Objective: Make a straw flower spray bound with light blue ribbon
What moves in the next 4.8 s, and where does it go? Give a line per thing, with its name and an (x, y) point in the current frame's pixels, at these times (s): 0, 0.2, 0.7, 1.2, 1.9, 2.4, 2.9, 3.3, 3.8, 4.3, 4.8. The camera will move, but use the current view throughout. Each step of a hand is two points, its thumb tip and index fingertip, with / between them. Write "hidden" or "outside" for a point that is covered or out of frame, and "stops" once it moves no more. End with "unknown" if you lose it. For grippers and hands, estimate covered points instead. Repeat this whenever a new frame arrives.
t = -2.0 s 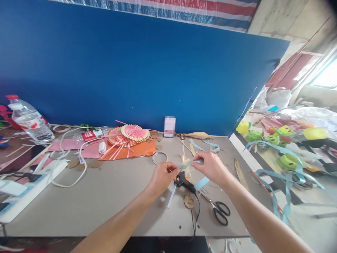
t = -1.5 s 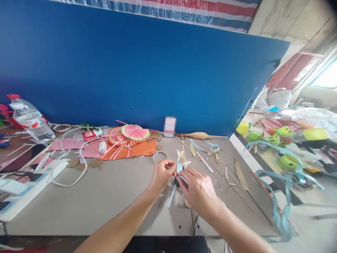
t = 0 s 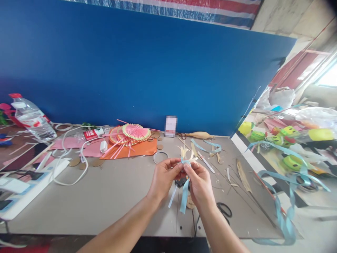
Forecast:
left hand: (184, 163)/(183, 161) (184, 164)/(185, 169) (185, 165)/(188, 170) (183, 166)/(184, 167) (182, 170)/(183, 168) (181, 166)/(181, 170) (182, 167)/(181, 171) (182, 168)/(180, 171) (184, 171)/(183, 174) stops
right hand: (185, 164)/(182, 166) (186, 164)/(183, 167) (187, 164)/(186, 168) (186, 166)/(185, 168) (181, 174)/(180, 182) (190, 173)/(191, 180) (190, 168)/(188, 172) (189, 167)/(189, 169) (187, 166)/(187, 168) (186, 166)/(189, 163) (190, 167)/(194, 164)

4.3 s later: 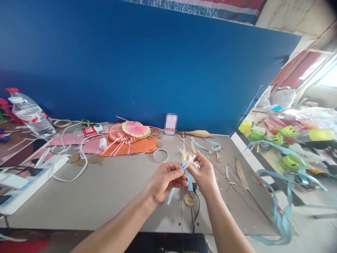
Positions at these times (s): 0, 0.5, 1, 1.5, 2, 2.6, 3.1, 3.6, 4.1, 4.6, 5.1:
straw flower spray with light blue ribbon: (185, 164) (184, 164) (186, 166) (186, 164) (187, 163) (183, 160) (179, 161) (180, 160) (182, 159) (179, 159) (176, 159)
left hand: (185, 170)/(183, 173) (184, 170)/(182, 172) (185, 174)/(182, 177) (185, 171)/(181, 172) (185, 169)/(183, 169) (179, 166)/(180, 165) (179, 161)/(178, 162) (178, 163)/(178, 162) (180, 164)/(181, 165) (178, 160)/(178, 161) (178, 160)/(177, 163)
right hand: (185, 164)/(189, 162) (189, 165)/(194, 162) (188, 161)/(187, 159) (198, 152)/(202, 152) (206, 155)/(209, 153) (196, 170)/(187, 169) (186, 194)/(172, 192) (183, 167)/(183, 164) (183, 164)/(182, 169) (178, 165)/(178, 165) (177, 171)/(176, 175)

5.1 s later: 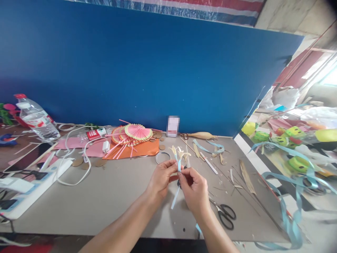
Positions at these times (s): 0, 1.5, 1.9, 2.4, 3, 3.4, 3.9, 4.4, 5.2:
straw flower spray with light blue ribbon: (179, 162) (133, 143) (149, 149) (154, 154) (167, 161) (171, 164) stops
black hot glue gun: (192, 188) (192, 188) (192, 188) (181, 179) (175, 175) (175, 177) (180, 177) (183, 177) (185, 178)
left hand: (181, 163)/(181, 166) (141, 149)/(138, 148) (152, 153)/(150, 155) (156, 157)/(154, 160) (169, 165)/(168, 169) (171, 168)/(172, 171) (173, 168)/(173, 169) stops
right hand: (180, 175)/(180, 178) outside (195, 184)/(194, 176) (189, 186)/(190, 182) (192, 188)/(192, 185) (187, 188)/(188, 190) (188, 187)/(188, 189) (188, 188)/(189, 190) (187, 190)/(190, 193)

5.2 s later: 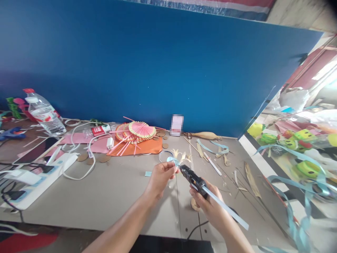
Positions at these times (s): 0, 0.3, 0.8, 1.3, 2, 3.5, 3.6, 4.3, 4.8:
black hot glue gun: (193, 179) (194, 179) (194, 179) (194, 179) (202, 179) hidden (213, 193) stops
left hand: (179, 168)/(179, 171) (179, 167)/(178, 170) (179, 167)/(178, 170) (180, 168)/(179, 170) (177, 166)/(176, 167) (179, 165)/(179, 163) stops
right hand: (191, 191)/(194, 193) (192, 190)/(195, 193) (192, 189)/(197, 195) (192, 189)/(197, 197) (196, 188)/(200, 188) (181, 170)/(176, 169) (181, 173)/(178, 173) (187, 183)/(186, 183) (184, 175)/(185, 176)

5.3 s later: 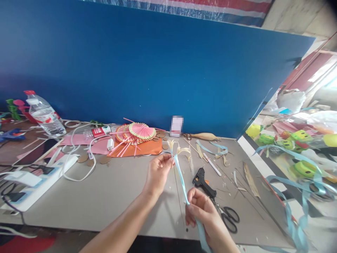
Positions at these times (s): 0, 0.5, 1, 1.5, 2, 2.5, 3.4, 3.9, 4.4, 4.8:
straw flower spray with light blue ribbon: (175, 157) (185, 166) (184, 165) (184, 166) (185, 168) (189, 170) stops
left hand: (175, 159)/(174, 159) (181, 167)/(181, 166) (183, 169)/(183, 168) (183, 169)/(184, 168) (184, 170)/(183, 172) (188, 177)/(191, 178) (189, 175)/(188, 180) stops
right hand: (187, 206)/(189, 205) (194, 174)/(191, 169) (187, 168)/(190, 174) (185, 170)/(187, 170) (184, 172)/(187, 175) (188, 174)/(190, 176) (190, 173)/(192, 174) (193, 172)/(194, 171) (192, 172)/(194, 172) (192, 173)/(195, 175)

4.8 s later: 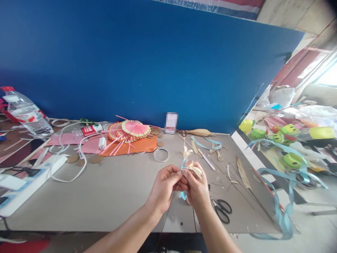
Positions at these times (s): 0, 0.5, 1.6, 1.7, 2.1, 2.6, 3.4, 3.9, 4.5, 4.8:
straw flower spray with light blue ribbon: (184, 167) (184, 168) (184, 169) (184, 170) (184, 166) (182, 167) (183, 173) (185, 177) (191, 188) (185, 161)
left hand: (184, 171)/(182, 177) (183, 172)/(181, 177) (182, 173)/(180, 177) (182, 174)/(181, 178) (181, 171)/(182, 172) (180, 170)/(179, 173) (180, 179)/(180, 180) (183, 184)/(181, 184) (187, 193)/(183, 194) (178, 175)/(176, 175)
right hand: (185, 169)/(188, 170) (185, 172)/(187, 172) (182, 172)/(184, 172) (183, 173)/(185, 172) (182, 166)/(186, 168) (180, 169)/(183, 170) (182, 174)/(182, 172) (181, 176)/(181, 175) (184, 176)/(181, 182) (184, 191)/(181, 199)

